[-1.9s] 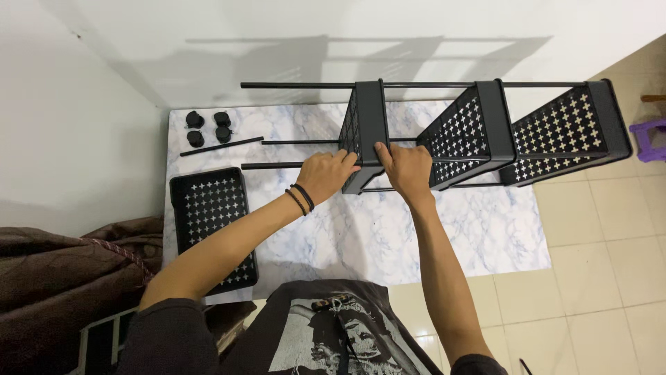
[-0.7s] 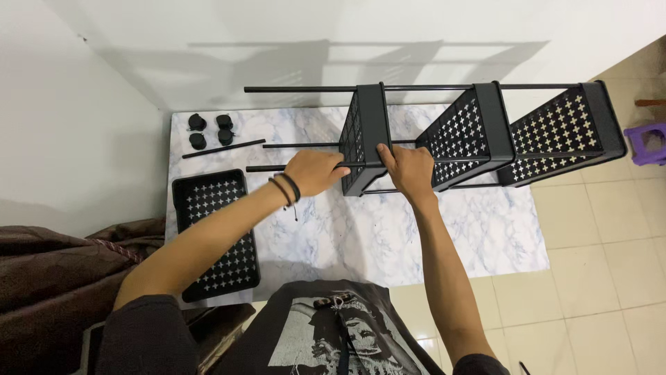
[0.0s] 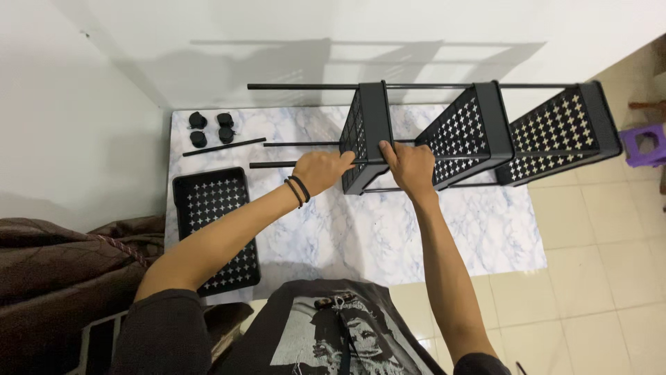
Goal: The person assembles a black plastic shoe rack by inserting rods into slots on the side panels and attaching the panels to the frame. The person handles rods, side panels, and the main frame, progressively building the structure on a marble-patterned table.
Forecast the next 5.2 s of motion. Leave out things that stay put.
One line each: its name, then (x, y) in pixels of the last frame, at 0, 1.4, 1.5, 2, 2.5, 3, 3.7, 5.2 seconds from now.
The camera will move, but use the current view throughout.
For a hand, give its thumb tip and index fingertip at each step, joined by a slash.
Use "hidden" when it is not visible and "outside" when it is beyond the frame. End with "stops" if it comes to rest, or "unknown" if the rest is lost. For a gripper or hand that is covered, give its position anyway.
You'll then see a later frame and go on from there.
black plastic rack frame: (464, 136) (449, 140) (450, 140) (445, 139) (441, 162) (441, 177) (440, 175) (448, 170)
black rod: (305, 164) (275, 163) (275, 162) (259, 148) (266, 86) (287, 110) (289, 122) (298, 120)
left hand: (352, 168)/(339, 162) (369, 196)/(336, 169) (370, 191)/(336, 168) (356, 183)/(335, 162) (356, 163)/(336, 145) (362, 166)/(345, 170) (362, 171)/(350, 172) (270, 196)/(264, 190)
right hand: (381, 144)/(396, 162) (445, 186)/(456, 176) (445, 184)/(450, 176) (450, 175)/(455, 179) (455, 161)/(455, 157) (453, 160)/(451, 158) (449, 158)/(447, 155) (319, 170)/(320, 152)

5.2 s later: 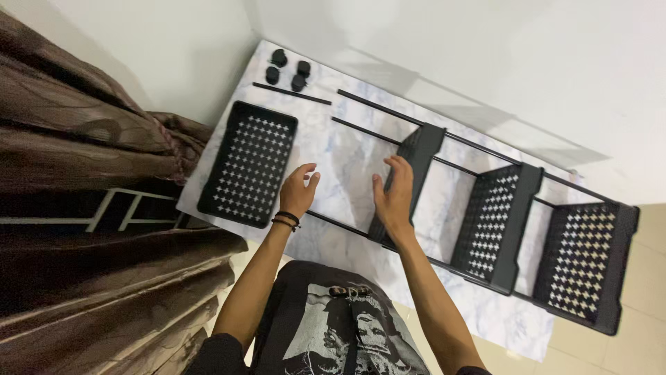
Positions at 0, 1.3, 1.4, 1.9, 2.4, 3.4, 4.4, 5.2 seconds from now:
black plastic rack frame: (491, 224) (491, 224) (491, 224) (491, 224) (491, 224) (491, 224) (494, 240) (493, 239)
black rod: (292, 94) (282, 96) (283, 96) (280, 93) (270, 106) (331, 244) (321, 250) (320, 247)
left hand: (318, 174)/(314, 166) (253, 99)/(256, 89) (252, 98)/(256, 90) (249, 92)/(253, 88) (238, 104)/(240, 103) (353, 258)/(351, 251) (344, 266)/(339, 258) (344, 264)/(340, 256)
right hand: (377, 176)/(388, 161) (310, 141)/(317, 129) (310, 141)/(318, 130) (316, 146)/(325, 134) (328, 155)/(340, 143) (410, 257)/(413, 253) (389, 264)/(403, 271) (388, 263)/(403, 271)

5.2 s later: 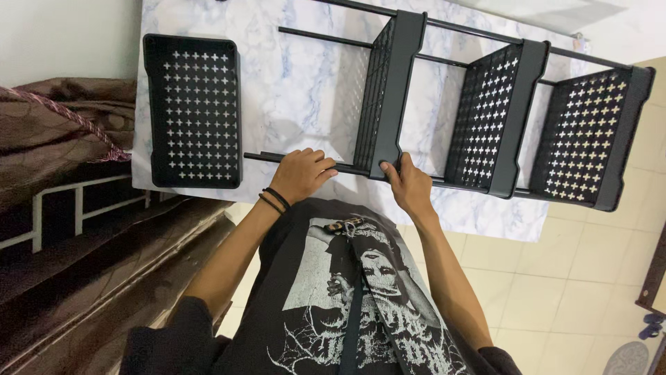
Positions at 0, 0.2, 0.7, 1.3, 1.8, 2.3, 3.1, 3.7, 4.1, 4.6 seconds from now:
left hand: (335, 175)/(330, 168) (336, 175)/(330, 171) (349, 169)/(332, 176) (350, 180)/(338, 170) (357, 170)/(342, 186) (356, 175)/(343, 174) (354, 177)/(348, 168) (360, 169)/(337, 172) (355, 176)/(345, 168) (329, 174)/(323, 154)
right hand: (383, 165)/(400, 170) (382, 164)/(399, 169) (383, 164)/(400, 170) (385, 164)/(402, 168) (368, 192)/(389, 139) (366, 185)/(391, 125) (364, 184)/(389, 124) stops

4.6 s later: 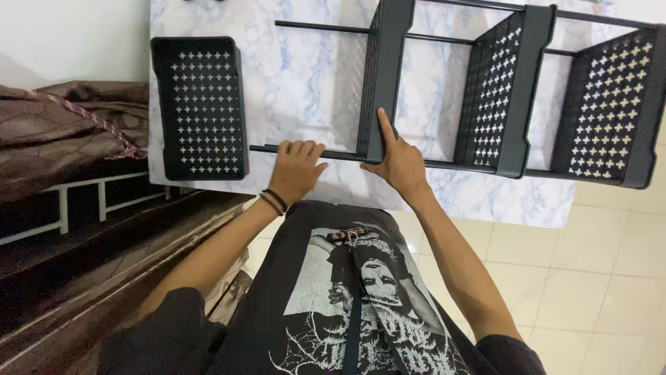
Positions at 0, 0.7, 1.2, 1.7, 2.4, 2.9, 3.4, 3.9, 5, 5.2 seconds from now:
left hand: (327, 165)/(321, 145) (306, 156)/(282, 156) (307, 157)/(286, 153) (360, 161)/(350, 153) (359, 162)/(348, 156) (347, 161)/(339, 154) (359, 154)/(336, 160) (351, 162)/(348, 148) (366, 157)/(341, 165) (367, 155)/(354, 155)

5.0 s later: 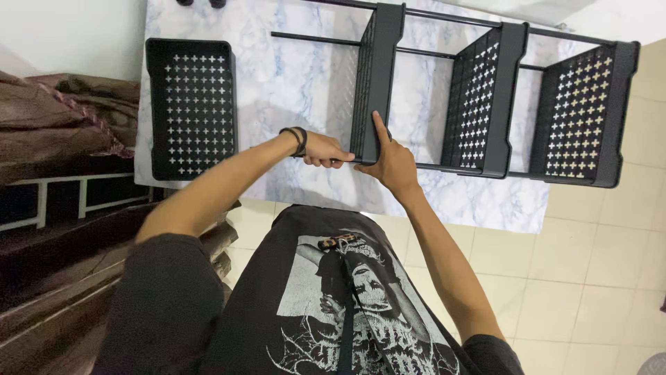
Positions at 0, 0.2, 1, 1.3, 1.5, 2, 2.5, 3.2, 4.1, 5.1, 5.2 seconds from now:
black plastic rack frame: (481, 102) (484, 101) (482, 105) (482, 105) (485, 106) (491, 106) (494, 112) (492, 109) (481, 111) stops
black rod: (300, 155) (305, 153) (308, 151) (310, 152) (314, 151) (316, 153) (317, 150) (312, 150) (326, 161) stops
left hand: (354, 159)/(330, 166) (355, 157)/(342, 157) (270, 152)/(250, 136) (267, 156)/(252, 141) (263, 154)/(257, 143) (261, 148)/(258, 144) (265, 143)/(260, 139) (259, 148)/(254, 142) (190, 161)/(165, 161) (174, 152)/(164, 145) (177, 151)/(167, 144)
right hand: (357, 172)/(380, 110) (359, 170)/(382, 109) (356, 169)/(379, 109) (359, 164)/(394, 105) (379, 154)/(399, 119) (400, 165)/(405, 164) (402, 166)/(407, 164) (402, 165)/(406, 162) (337, 142)/(340, 136) (245, 153)/(250, 135) (249, 151)/(251, 135)

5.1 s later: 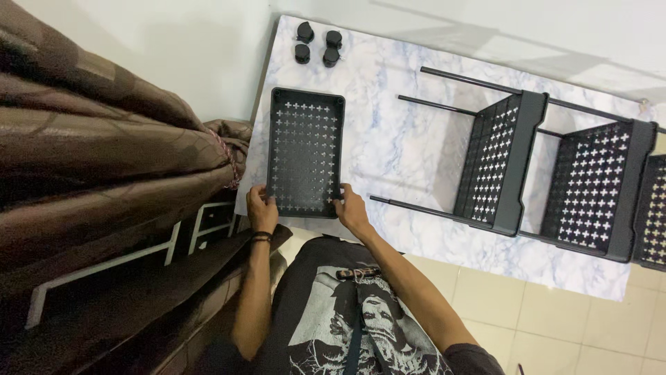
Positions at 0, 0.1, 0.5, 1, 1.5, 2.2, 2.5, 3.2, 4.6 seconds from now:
black plastic rack frame: (595, 190) (595, 190) (595, 190) (592, 196) (594, 197) (596, 202) (595, 204) (596, 203) (589, 210)
black perforated plastic tray: (305, 153) (306, 151) (317, 143) (337, 148) (355, 149) (370, 150) (374, 151) (383, 150) (356, 143)
left hand: (272, 195)/(264, 188) (278, 195)/(269, 188) (298, 181)/(296, 170) (323, 188)/(316, 176) (346, 191)/(333, 174) (361, 191)/(342, 173) (363, 193)/(344, 174) (372, 195)/(352, 173) (325, 209)/(323, 193)
right hand: (336, 201)/(341, 184) (339, 199)/(343, 184) (344, 197)/(346, 181) (399, 218)/(401, 210) (402, 218)/(401, 212) (400, 220)/(398, 217) (399, 221)/(396, 216) (398, 221)/(396, 217) (372, 217)/(369, 213)

